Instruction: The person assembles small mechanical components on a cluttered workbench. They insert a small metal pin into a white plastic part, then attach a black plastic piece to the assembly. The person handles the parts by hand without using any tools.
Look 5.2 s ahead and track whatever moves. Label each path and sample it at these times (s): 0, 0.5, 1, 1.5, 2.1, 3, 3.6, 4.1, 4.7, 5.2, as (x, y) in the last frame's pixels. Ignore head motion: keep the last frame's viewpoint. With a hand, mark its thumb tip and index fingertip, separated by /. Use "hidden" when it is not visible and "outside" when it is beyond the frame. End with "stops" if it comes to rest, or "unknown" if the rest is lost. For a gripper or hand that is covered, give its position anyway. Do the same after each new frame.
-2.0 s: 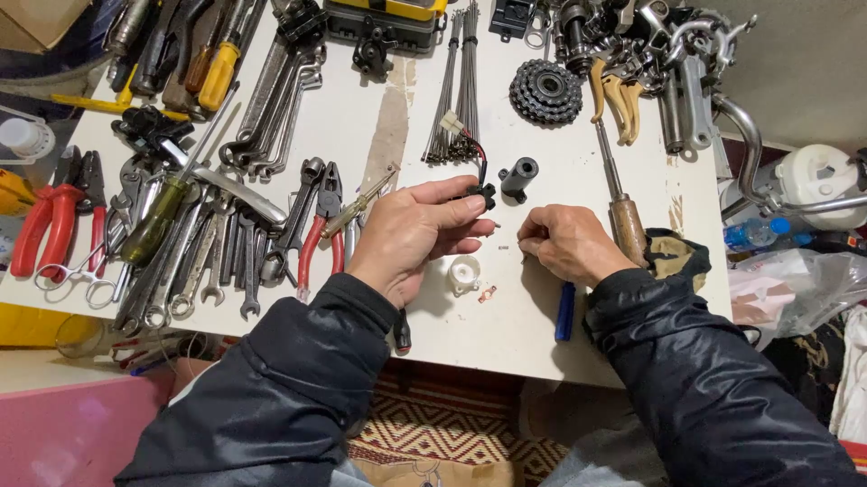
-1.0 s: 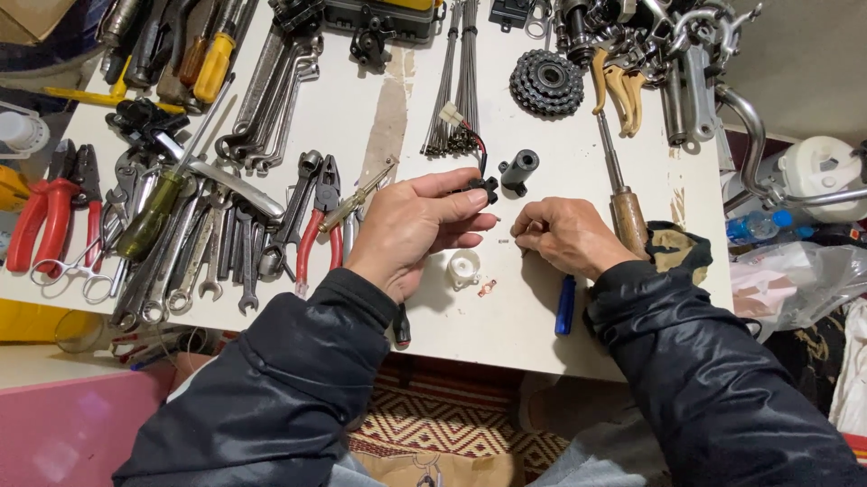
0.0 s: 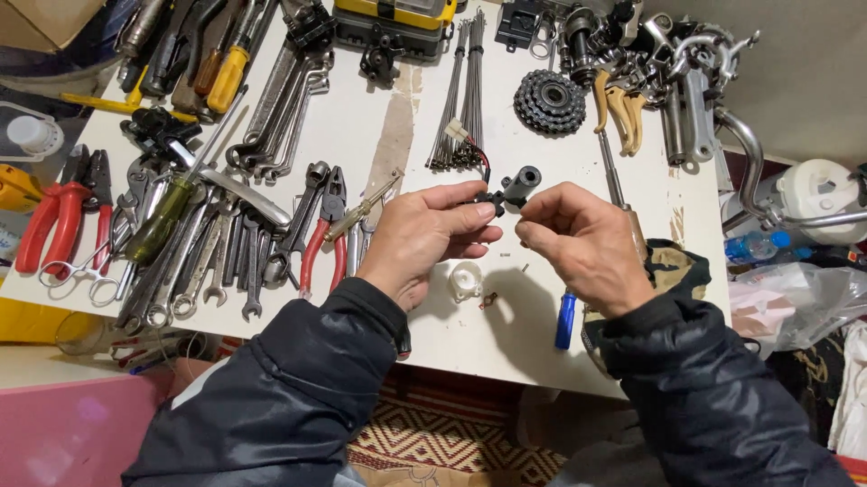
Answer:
small black plastic piece: (492, 203) (499, 209) (496, 210) (489, 212) (497, 219) (353, 131) (305, 142) (313, 147) (323, 150) (383, 197)
tiny steel ball: (512, 231) (508, 215) (504, 217) (495, 212) hidden hidden hidden hidden hidden hidden
left hand: (496, 207)/(481, 188) (501, 217)/(486, 194) (496, 218)/(485, 194) (494, 221)/(485, 194) (497, 228)/(491, 203) (344, 144)/(351, 135) (291, 150)/(304, 143) (299, 158)/(311, 150) (307, 161)/(321, 151) (376, 204)/(378, 187)
right hand: (523, 230)/(521, 213) (515, 226)/(522, 211) (511, 227)/(506, 211) (509, 227)/(501, 211) (509, 230)/(507, 209) (454, 178)/(452, 166) (398, 162)/(409, 167) (398, 164)/(407, 168) (389, 166)/(407, 175) (421, 207)/(412, 190)

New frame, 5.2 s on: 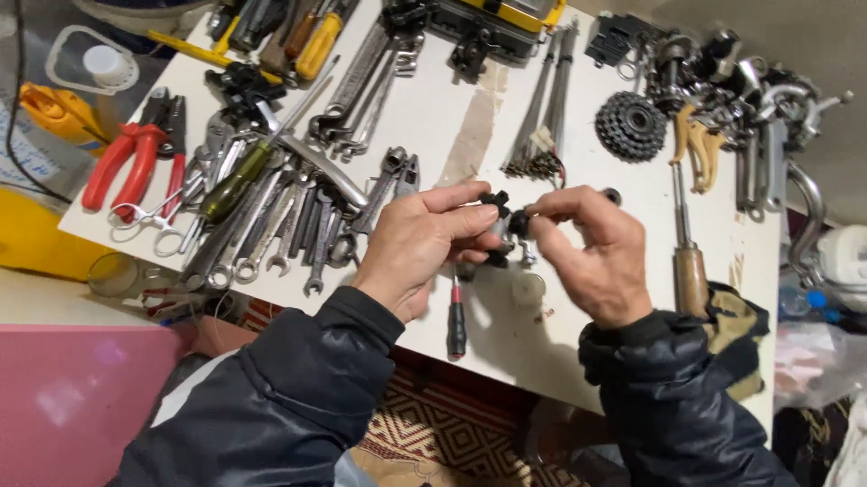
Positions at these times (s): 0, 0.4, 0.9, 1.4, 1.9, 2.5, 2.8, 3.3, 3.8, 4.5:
small black plastic piece: (496, 204) (532, 249) (556, 264) (568, 266) (556, 278) (548, 288) (546, 290) (548, 292) (554, 285) (552, 279)
tiny steel ball: hidden (545, 262) (564, 272) hidden hidden hidden hidden hidden hidden hidden
left hand: (496, 211)/(485, 191) (535, 252)/(522, 228) (554, 269)/(541, 243) (564, 274)/(551, 242) (550, 284)/(547, 256) (541, 296)/(540, 268) (537, 297)/(535, 271) (539, 300)/(539, 275) (549, 293)/(552, 269) (544, 284)/(550, 262)
right hand: (531, 220)/(527, 202) (545, 260)/(549, 261) (566, 278)/(569, 281) (578, 286)/(574, 249) (565, 296)/(562, 273) (553, 303)/(556, 284) (548, 305)/(554, 283) (552, 307)/(556, 286) (558, 303)/(563, 283) (556, 298)/(562, 277)

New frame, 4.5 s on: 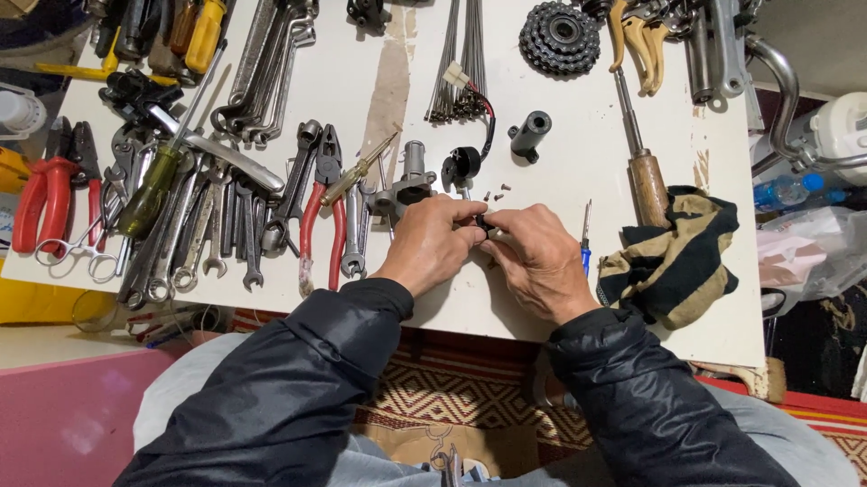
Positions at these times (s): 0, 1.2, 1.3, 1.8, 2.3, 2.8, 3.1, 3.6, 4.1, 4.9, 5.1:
left hand: (478, 231)/(482, 206) (468, 226)/(485, 214) (468, 225)/(485, 213) (471, 228)/(489, 206) (476, 225)/(487, 207) (476, 225)/(486, 210) (472, 226)/(482, 212) (471, 228)/(477, 213) (476, 227)/(482, 214) (481, 258)/(483, 218) (474, 256)/(485, 221)
right hand: (488, 241)/(485, 219) (485, 236)/(486, 214) (485, 236)/(486, 214) (483, 236)/(487, 216) (486, 239)/(494, 222) (488, 241)/(493, 223) (490, 237)/(487, 227) (492, 236)/(485, 234) (482, 240)/(489, 227) (485, 237)/(487, 231) (494, 244)/(485, 243)

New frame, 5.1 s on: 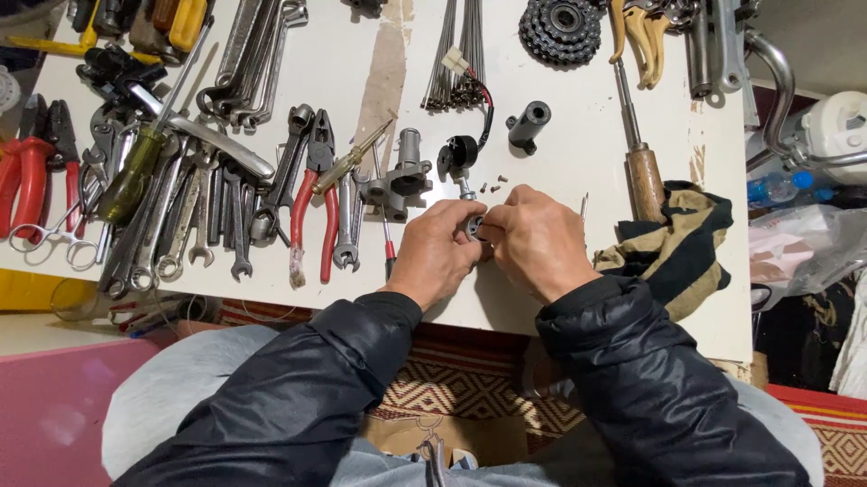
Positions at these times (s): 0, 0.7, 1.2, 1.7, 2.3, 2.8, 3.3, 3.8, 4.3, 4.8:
small black plastic piece: (473, 226) (475, 226) (479, 228) (485, 228) (490, 220) (497, 201) (504, 195) (523, 178) stops
white plastic housing: (471, 229) (476, 229) (478, 231) (484, 228) (490, 219) (497, 201) (503, 189) (522, 174) stops
left hand: (471, 244)/(483, 209) (469, 241)/(485, 210) (477, 243)/(488, 210) (494, 250)/(487, 207) (485, 215)/(491, 194) (506, 211)/(504, 184) (509, 206)/(490, 164) (526, 189)/(518, 160) stops
right hand: (492, 232)/(483, 231) (490, 225)/(491, 234) (494, 227)/(494, 233) (504, 231)/(492, 231) (500, 230)/(497, 199) (508, 215)/(510, 179) (523, 204)/(520, 163) (547, 183)/(539, 152) stops

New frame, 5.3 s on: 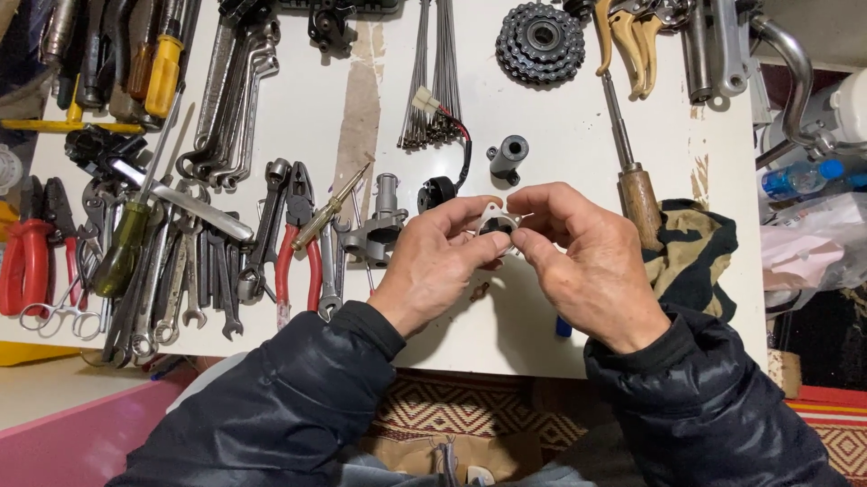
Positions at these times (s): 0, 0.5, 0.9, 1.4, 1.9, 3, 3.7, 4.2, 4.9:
small black plastic piece: (497, 226) (459, 195) (436, 181) (445, 182) (449, 187) (452, 188) (467, 191) (475, 203) hidden
white plastic housing: (496, 223) (459, 195) (437, 179) (444, 181) (449, 187) (451, 187) (467, 189) (472, 201) (464, 204)
small metal spring pin: hidden (493, 238) (493, 238) (493, 238) (491, 240) (486, 220) (491, 197) hidden hidden
left hand: (502, 240)/(495, 204) (458, 203)/(450, 184) (443, 184)/(434, 166) (446, 185)/(438, 165) (451, 186)/(444, 168) (458, 184)/(449, 176) (473, 199)/(461, 166) (466, 209)/(465, 178) (468, 220)/(471, 183)
right hand: (520, 229)/(509, 199) (540, 197)/(526, 185) (509, 219)/(504, 211) (498, 238)/(493, 231) (498, 240)/(496, 237) (501, 228)/(486, 220) (499, 197)/(491, 179) (499, 207)/(482, 186) (489, 210)/(469, 197)

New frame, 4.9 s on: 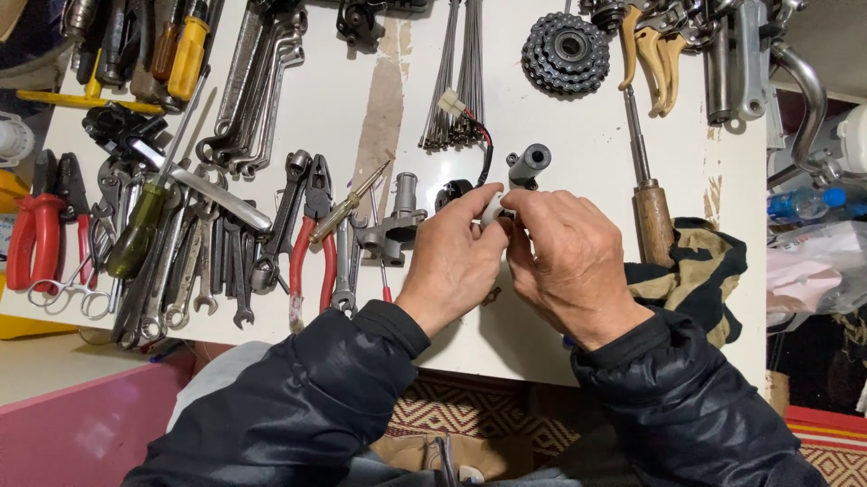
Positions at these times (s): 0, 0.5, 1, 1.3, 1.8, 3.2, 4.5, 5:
white plastic housing: (493, 211) (493, 211) (493, 212) (495, 210) (494, 211) (500, 220) stops
left hand: (498, 228)/(501, 191) (500, 227)/(501, 192) (501, 228)/(500, 197) (498, 220)/(492, 191) (503, 233)/(498, 204) (499, 223)/(495, 205) (508, 233)/(501, 208) (509, 236)/(502, 210)
right hand: (519, 220)/(502, 206) (520, 220)/(504, 203) (523, 217)/(504, 207) (524, 217)/(510, 204) (524, 220)/(505, 214) (534, 218)/(504, 218) (531, 229)/(529, 204) (528, 231)/(526, 209)

